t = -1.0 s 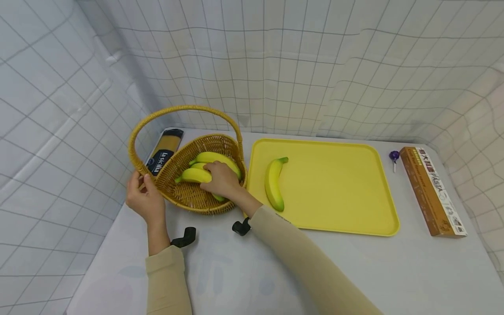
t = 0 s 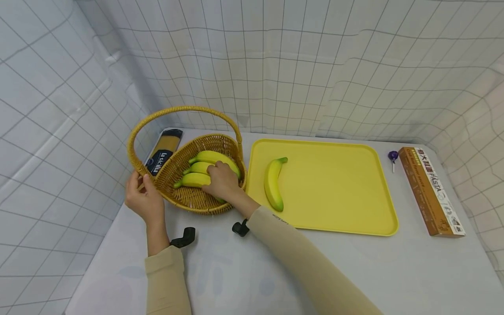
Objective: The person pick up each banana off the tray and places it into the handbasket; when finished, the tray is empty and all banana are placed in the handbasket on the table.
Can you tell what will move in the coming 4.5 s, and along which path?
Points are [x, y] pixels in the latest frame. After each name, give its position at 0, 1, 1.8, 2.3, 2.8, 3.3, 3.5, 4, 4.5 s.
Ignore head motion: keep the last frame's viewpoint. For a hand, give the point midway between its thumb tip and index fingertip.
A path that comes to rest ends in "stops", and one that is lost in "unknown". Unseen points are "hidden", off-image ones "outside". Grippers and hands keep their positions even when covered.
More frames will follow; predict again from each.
right hand: [198, 180] [193, 176] [210, 174] [243, 174] [266, 176] [270, 177] [270, 177] [270, 181] [268, 185]

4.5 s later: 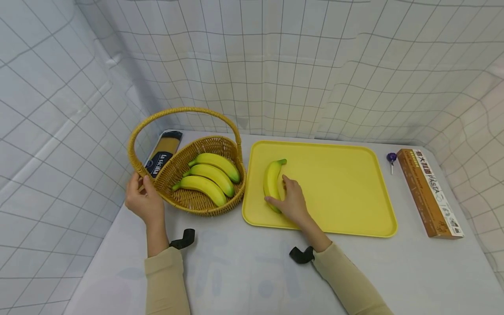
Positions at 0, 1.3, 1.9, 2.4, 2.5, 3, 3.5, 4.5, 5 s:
yellow banana with green tips: [271, 185] [271, 183] [272, 181] [268, 177] [267, 178] [255, 184] [224, 181] [189, 187] [189, 194]
right hand: [267, 187] [265, 189] [268, 186] [265, 185] [264, 187] [254, 196] [226, 192] [190, 191] [191, 197]

